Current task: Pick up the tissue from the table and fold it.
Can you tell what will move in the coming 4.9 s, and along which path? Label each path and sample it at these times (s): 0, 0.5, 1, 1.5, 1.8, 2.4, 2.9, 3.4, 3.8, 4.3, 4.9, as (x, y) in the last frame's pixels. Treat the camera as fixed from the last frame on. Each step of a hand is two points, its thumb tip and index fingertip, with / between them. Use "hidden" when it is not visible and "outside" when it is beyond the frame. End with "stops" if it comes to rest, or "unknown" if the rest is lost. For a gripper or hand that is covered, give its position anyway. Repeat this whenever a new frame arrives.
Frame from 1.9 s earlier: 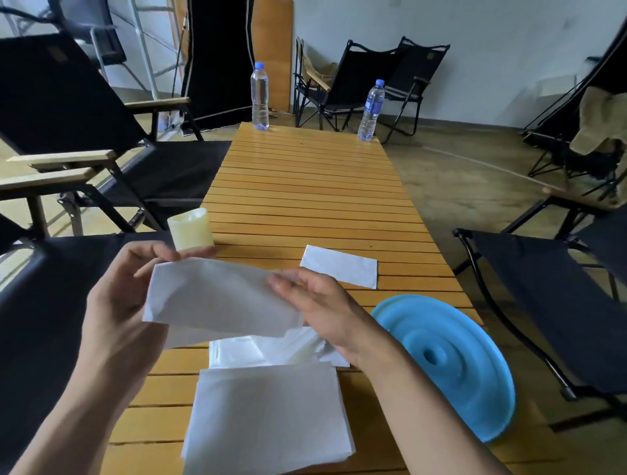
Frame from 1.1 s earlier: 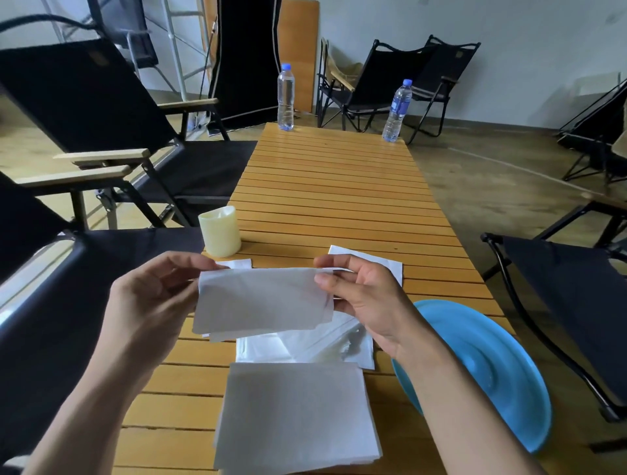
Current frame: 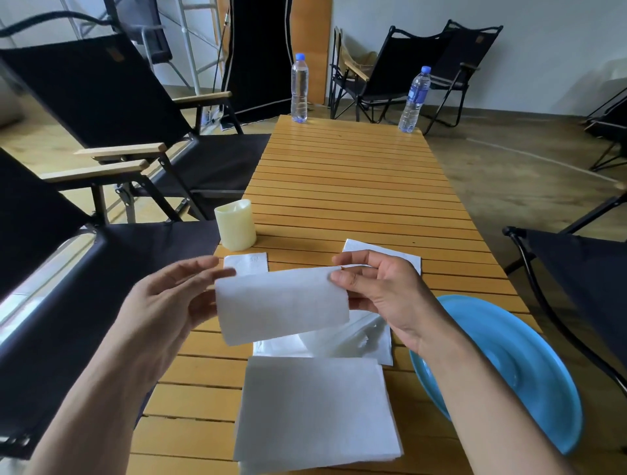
white tissue: (282, 304) (297, 373) (315, 409) (316, 412) (316, 412) (316, 412) (316, 412) (316, 412) (316, 412) (316, 412) hidden
white tissue: (341, 338) (341, 338) (341, 338) (341, 338) (322, 323) (303, 308) (293, 286) (309, 315) (315, 318) (305, 318) (315, 414)
left hand: (207, 269)/(222, 265) (235, 352)/(243, 310) (269, 376)/(258, 356) (271, 326)/(266, 311) (265, 306)/(275, 315) (281, 285)/(283, 290) (248, 284)/(228, 262) (269, 303)/(243, 268) (264, 288)/(266, 289) (252, 292)/(253, 271) (273, 372)/(263, 359)
right hand: (331, 275)/(331, 263) (364, 357)/(359, 335) (371, 408)/(381, 363) (350, 334)/(349, 312) (333, 331)/(331, 323) (366, 275)/(359, 277) (341, 265)/(334, 274) (347, 292)/(347, 279) (349, 283)/(344, 278) (351, 288)/(348, 272) (368, 390)/(375, 358)

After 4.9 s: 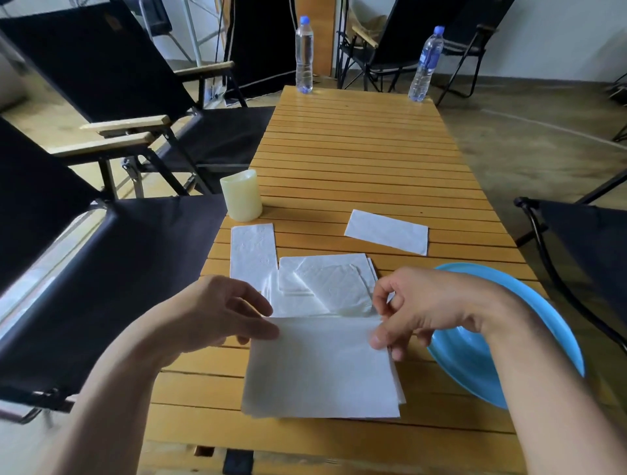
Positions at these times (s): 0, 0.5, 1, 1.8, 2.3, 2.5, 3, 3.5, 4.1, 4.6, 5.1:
white tissue: (335, 285) (335, 285) (332, 278) (316, 266) (320, 370) (326, 367) (325, 368) (325, 368) (325, 368) (325, 368) hidden
white tissue: hidden hidden hidden hidden (325, 275) (325, 275) (325, 275) (324, 274) (311, 251) (310, 269) (323, 368)
white tissue: (254, 256) (254, 256) (254, 256) (254, 256) (254, 256) (254, 256) (254, 256) (278, 234) (267, 248) stops
left hand: (281, 329)/(271, 319) (274, 282)/(269, 275) (289, 270)/(284, 242) (263, 254)/(259, 254) (270, 348)/(259, 347) (269, 349)/(254, 351) (264, 266)/(258, 265) (291, 265)/(294, 244) (285, 233)/(284, 222) (281, 260)/(281, 252) (274, 352)/(258, 357)
right hand: (373, 347)/(379, 318) (352, 290)/(362, 278) (339, 264)/(330, 255) (355, 243)/(365, 235) (368, 348)/(381, 315) (365, 349)/(380, 315) (373, 253)/(377, 260) (360, 263)/(354, 249) (349, 230)/(344, 229) (346, 245)/(349, 244) (364, 348)/(383, 342)

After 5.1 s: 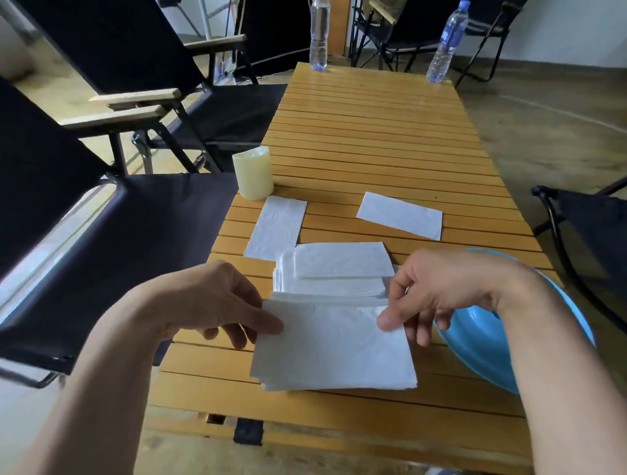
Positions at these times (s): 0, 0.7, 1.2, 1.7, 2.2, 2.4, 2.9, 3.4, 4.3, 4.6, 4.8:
white tissue: (341, 261) (337, 259) (338, 252) (328, 248) (333, 341) (334, 342) (335, 347) stops
white tissue: hidden hidden hidden (337, 273) (337, 273) (337, 273) (337, 273) (333, 269) (326, 240) (335, 238) (324, 240)
left hand: (287, 327)/(271, 332) (300, 262)/(298, 247) (304, 256)/(308, 251) (276, 214)/(279, 215) (277, 314)/(270, 300) (278, 320)/(258, 307) (265, 257)/(260, 253) (294, 254)/(297, 240) (286, 218)/(289, 200) (288, 223)/(286, 218) (281, 221)/(280, 217)
right hand: (377, 327)/(397, 322) (385, 280)/(374, 264) (382, 242)/(383, 245) (373, 230)/(373, 218) (385, 327)/(393, 302) (379, 332)/(395, 298) (372, 247)/(381, 249) (363, 250)/(355, 242) (357, 235)/(355, 223) (361, 229)/(363, 217) (365, 233)/(367, 227)

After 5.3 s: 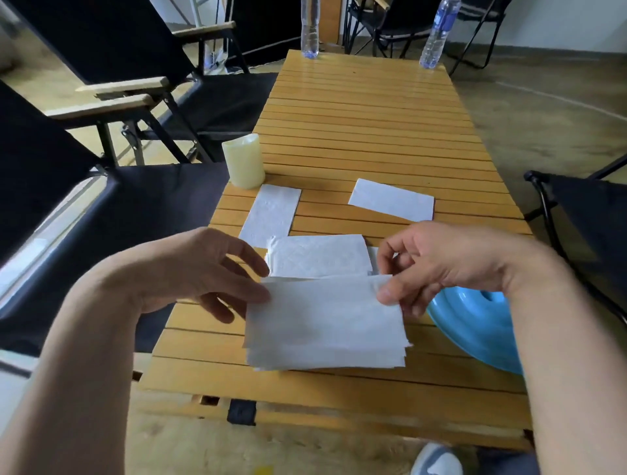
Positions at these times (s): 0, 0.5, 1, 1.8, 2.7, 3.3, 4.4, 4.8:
white tissue: (325, 317) (325, 325) (325, 331) (325, 331) hidden hidden hidden hidden
white tissue: (321, 256) (321, 256) (321, 256) (316, 238) (320, 329) stops
white tissue: hidden hidden hidden hidden (314, 260) (314, 260) (308, 225) (308, 227)
left hand: (268, 302)/(270, 282) (278, 302)/(265, 289) (271, 230)/(266, 226) (271, 226)/(268, 210) (257, 307)/(257, 284) (271, 263)/(257, 263) (276, 213)/(267, 209) (273, 216)/(263, 187)
right hand: (383, 306)/(386, 282) (374, 314)/(392, 282) (367, 224)/(367, 224) (355, 219)/(355, 216) (371, 308)/(382, 288) (362, 269)/(380, 261) (349, 219)/(352, 214) (354, 221)/(356, 214)

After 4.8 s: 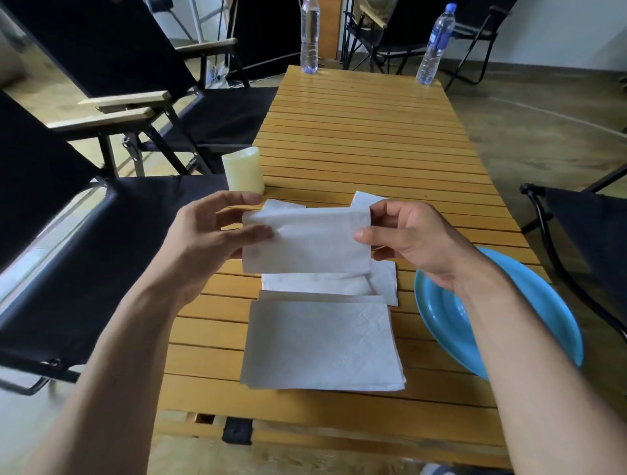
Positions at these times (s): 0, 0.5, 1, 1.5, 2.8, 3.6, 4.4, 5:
white tissue: (307, 240) (319, 340) (323, 345) stops
white tissue: (313, 283) (313, 283) (313, 283) (308, 262) (304, 224) (323, 240) (304, 236) (304, 235)
left hand: (272, 229)/(263, 201) (268, 316)/(270, 291) (273, 287)/(260, 275) (279, 254)/(269, 229) (272, 210)/(271, 204) (277, 230)/(275, 229) (272, 228)/(268, 215) (257, 218)/(258, 197)
right hand: (352, 234)/(355, 227) (369, 327)/(375, 301) (359, 297)/(383, 282) (346, 243)/(351, 247) (330, 248)/(331, 254) (365, 210)/(362, 207) (352, 221)/(356, 216) (363, 212)/(366, 208)

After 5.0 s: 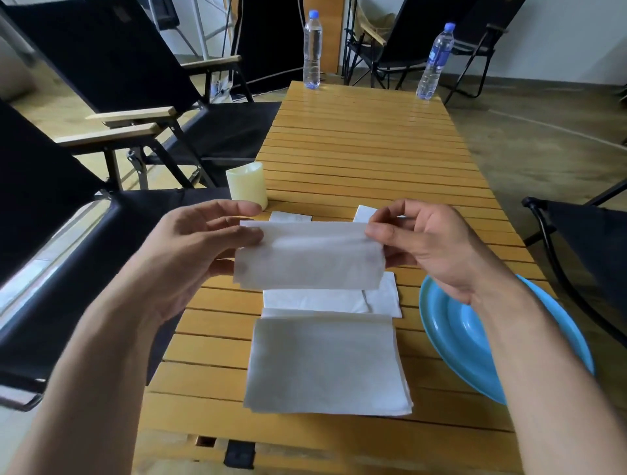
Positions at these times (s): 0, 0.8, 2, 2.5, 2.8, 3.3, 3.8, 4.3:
white tissue: (310, 256) (327, 362) (329, 370) stops
white tissue: (313, 301) (313, 301) (307, 263) (309, 254) (310, 252) (321, 261) (319, 258) (326, 331)
left hand: (262, 237)/(262, 216) (274, 337)/(256, 322) (275, 255)/(269, 249) (263, 239)/(265, 232) (262, 230)/(266, 228) (282, 249)/(277, 231) (282, 247)/(283, 232) (279, 324)/(286, 285)
right hand: (368, 231)/(371, 226) (378, 341)/(395, 310) (352, 254)/(358, 253) (358, 235)/(361, 234) (361, 232)/(366, 233) (360, 253)/(359, 221) (359, 236)/(362, 221) (380, 318)/(374, 298)

